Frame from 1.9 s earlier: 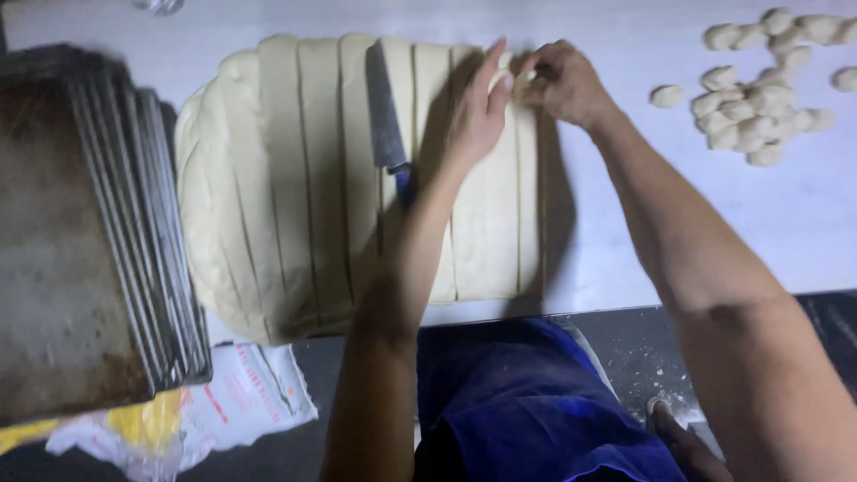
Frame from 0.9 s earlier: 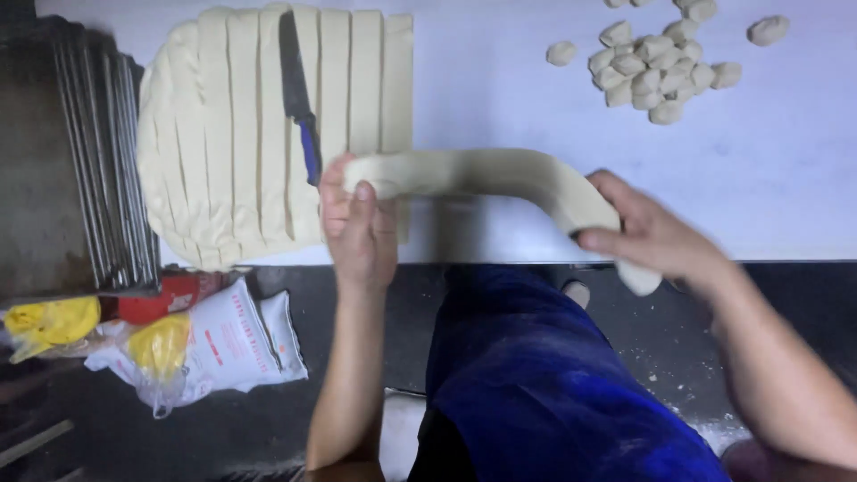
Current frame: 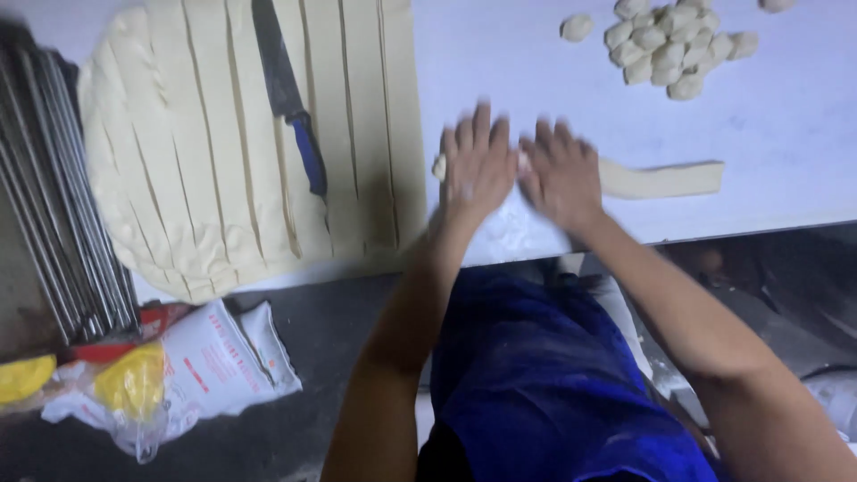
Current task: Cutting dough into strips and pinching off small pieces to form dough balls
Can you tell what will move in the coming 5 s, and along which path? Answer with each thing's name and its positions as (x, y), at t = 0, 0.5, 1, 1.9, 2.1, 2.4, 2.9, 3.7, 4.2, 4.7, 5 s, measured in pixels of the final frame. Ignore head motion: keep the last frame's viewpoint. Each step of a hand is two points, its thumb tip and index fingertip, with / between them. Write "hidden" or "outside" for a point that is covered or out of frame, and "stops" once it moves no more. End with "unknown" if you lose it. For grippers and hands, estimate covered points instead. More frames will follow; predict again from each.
long dough strip: (576, 174) (601, 181) (518, 216) (486, 216) (507, 209) (490, 196) (502, 219) (465, 214) (484, 218) (473, 215) (480, 216)
small dough piece: hidden hidden hidden hidden hidden hidden hidden hidden hidden (613, 121) (596, 17)
left hand: (516, 150)/(505, 117) (574, 173)/(573, 137) (503, 194)/(498, 182) (580, 226)/(568, 191) (604, 205)/(607, 169) (578, 99)/(567, 63) (624, 217)/(605, 201) (581, 163)/(589, 197) (583, 176)/(589, 222) (557, 135)/(585, 156) (590, 162)/(597, 183)
right hand: (523, 169)/(521, 140) (605, 211)/(624, 147) (571, 229)/(581, 188) (592, 245)/(592, 202) (595, 224)/(606, 181) (588, 96)/(590, 69) (651, 218)/(643, 186) (584, 194)/(601, 145) (609, 170)/(598, 186) (606, 172)/(625, 132) (595, 189)/(601, 160)

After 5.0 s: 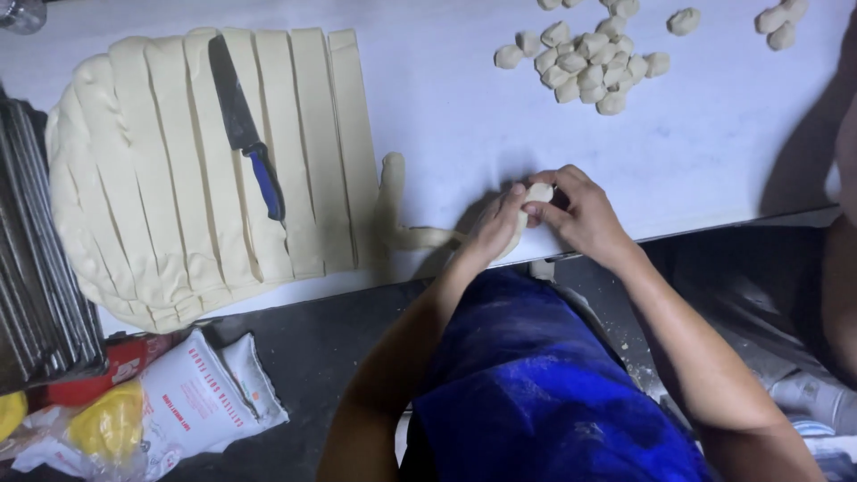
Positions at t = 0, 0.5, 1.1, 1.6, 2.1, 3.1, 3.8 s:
long dough strip: (428, 237) (432, 239) (424, 239) (422, 244) (412, 241) (408, 237) (425, 231)
small dough piece: hidden (550, 144) (532, 77) (532, 77) (532, 77) (532, 77) hidden
small dough piece: hidden hidden (525, 211) (504, 78) stops
small dough piece: hidden hidden hidden (522, 199) (526, 123) (529, 100) (529, 100)
left hand: (520, 181)/(534, 201) (562, 232)/(550, 258) (512, 192)/(520, 225) (500, 179)/(516, 194) (505, 186)/(505, 205) (479, 175)/(497, 182) (499, 160)/(509, 180)
right hand: (528, 206)/(532, 179) (546, 138)/(555, 149) (530, 177)/(524, 196) (513, 206)/(511, 184) (523, 160)/(540, 120) (486, 203)/(485, 182) (500, 212)/(498, 182)

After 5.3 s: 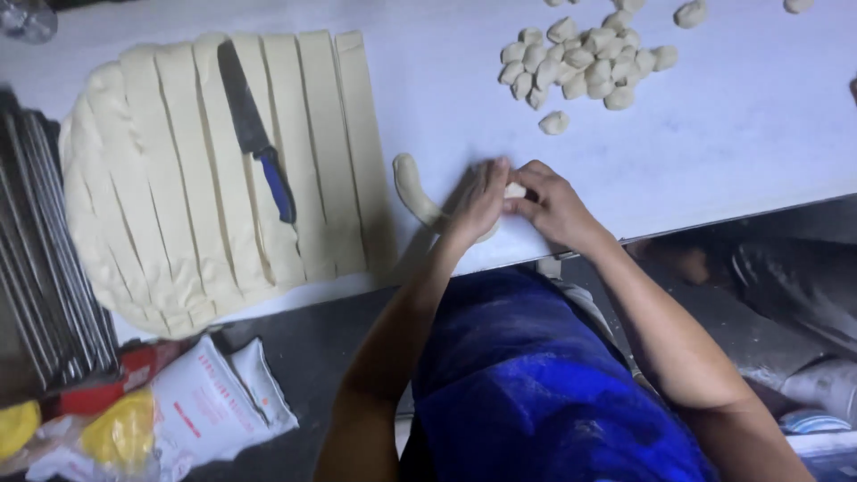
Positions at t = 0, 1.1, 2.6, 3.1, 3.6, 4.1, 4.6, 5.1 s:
long dough strip: (435, 221) (461, 203) (476, 202) (510, 209) (503, 196) (522, 196) (528, 180) (531, 170)
left hand: (503, 156)/(508, 174) (529, 182)/(537, 208) (535, 161)/(534, 188) (521, 156)/(534, 180) (511, 162)/(511, 174) (531, 165)/(535, 192) (524, 142)/(542, 170) (531, 152)/(535, 169)
right hand: (502, 207)/(499, 182) (547, 158)/(541, 177) (555, 150)/(548, 169) (528, 184)/(529, 158) (546, 136)/(571, 78) (552, 137)/(545, 159) (532, 166)/(536, 139) (564, 133)/(598, 78)

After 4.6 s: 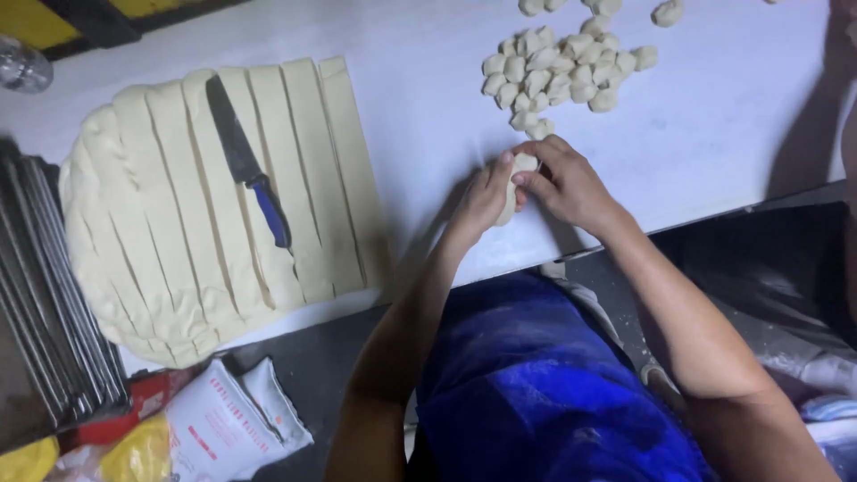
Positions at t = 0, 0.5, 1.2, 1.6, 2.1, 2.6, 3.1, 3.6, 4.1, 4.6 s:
long dough strip: (512, 191) (515, 180) (533, 219) (521, 185) (578, 230) (537, 195) (564, 238) (552, 190) (587, 221) (541, 194)
left hand: (504, 154)/(526, 180) (513, 162)/(519, 178) (556, 193)/(542, 222) (507, 168)/(521, 188) (587, 222)/(589, 228) (526, 169)/(534, 215) (580, 223)/(568, 249) (542, 170)/(551, 200) (594, 208)/(595, 211) (530, 167)/(540, 201)
right hand: (514, 177)/(516, 150) (543, 142)/(573, 86) (562, 108)/(572, 119) (516, 191)/(521, 167) (558, 132)/(568, 131) (532, 200)/(533, 162) (577, 144)/(587, 160) (548, 193)/(551, 164) (583, 152)/(603, 129) (542, 204)/(542, 164)

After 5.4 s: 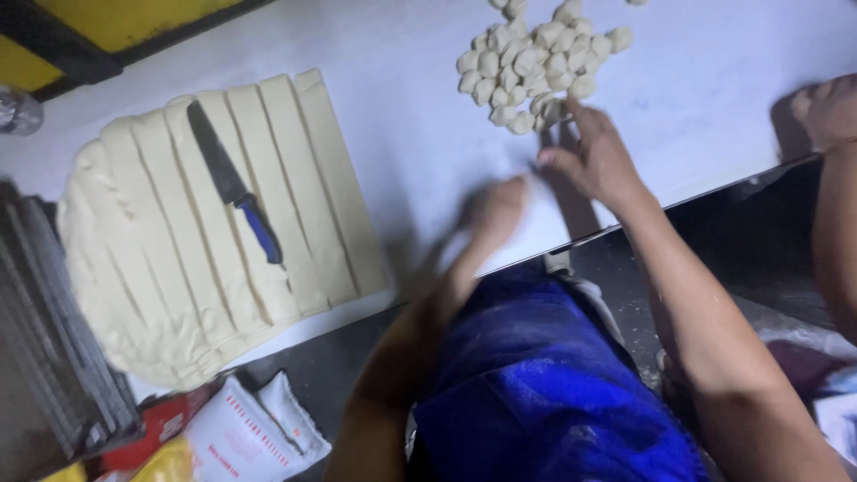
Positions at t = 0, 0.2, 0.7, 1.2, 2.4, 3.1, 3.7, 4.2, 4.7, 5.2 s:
long dough strip: (520, 191) (514, 202) (506, 215) hidden hidden hidden hidden hidden hidden hidden
long dough strip: (345, 181) (345, 181) (345, 181) (345, 181) (345, 181) (342, 181) (357, 284) (488, 205) (508, 202) (510, 198)
left hand: (520, 194)/(517, 205) (502, 160)/(509, 157) (503, 172)/(524, 209) (588, 272)/(594, 266) (450, 207)/(436, 220) (229, 98)/(216, 73) (383, 240)/(361, 208) (384, 264)/(365, 254) (449, 190)/(435, 159) (448, 206)/(431, 219)
right hand: (535, 156)/(568, 100) (506, 223)/(502, 180) (514, 190)/(510, 193) (556, 139)/(566, 151) (372, 163)/(361, 164) (257, 98)/(247, 92) (313, 274)/(293, 233) (555, 229)/(547, 199) (460, 207)/(451, 181) (474, 219)/(480, 187)

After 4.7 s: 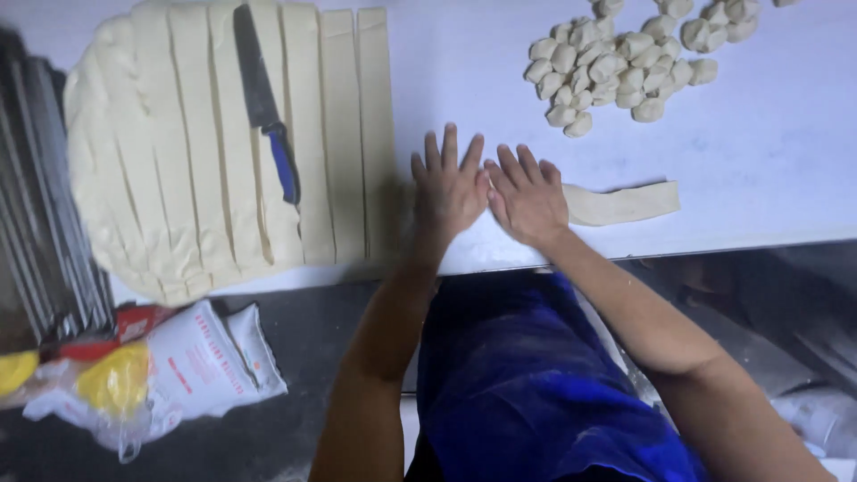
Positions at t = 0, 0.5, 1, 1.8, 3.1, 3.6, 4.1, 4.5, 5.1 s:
long dough strip: (536, 201) (539, 199) (560, 199) (437, 198) (457, 213) (462, 257) (407, 238) (420, 239) (415, 232)
small dough piece: hidden hidden hidden hidden hidden hidden (512, 230) (517, 243) (524, 131)
left hand: (485, 173)/(480, 137) (480, 189)/(459, 197) (571, 182)/(539, 196) (500, 164)/(489, 127) (521, 181)/(512, 144) (573, 237)/(582, 274) (494, 211)/(509, 248) (506, 222)/(517, 267) (468, 177)/(502, 190)
right hand: (491, 193)/(488, 164) (501, 210)/(515, 178) (605, 212)/(619, 182) (510, 158)/(516, 119) (555, 185)/(553, 155) (592, 279)/(589, 244) (499, 244)/(508, 206) (525, 221)/(514, 228) (515, 213)/(526, 168)

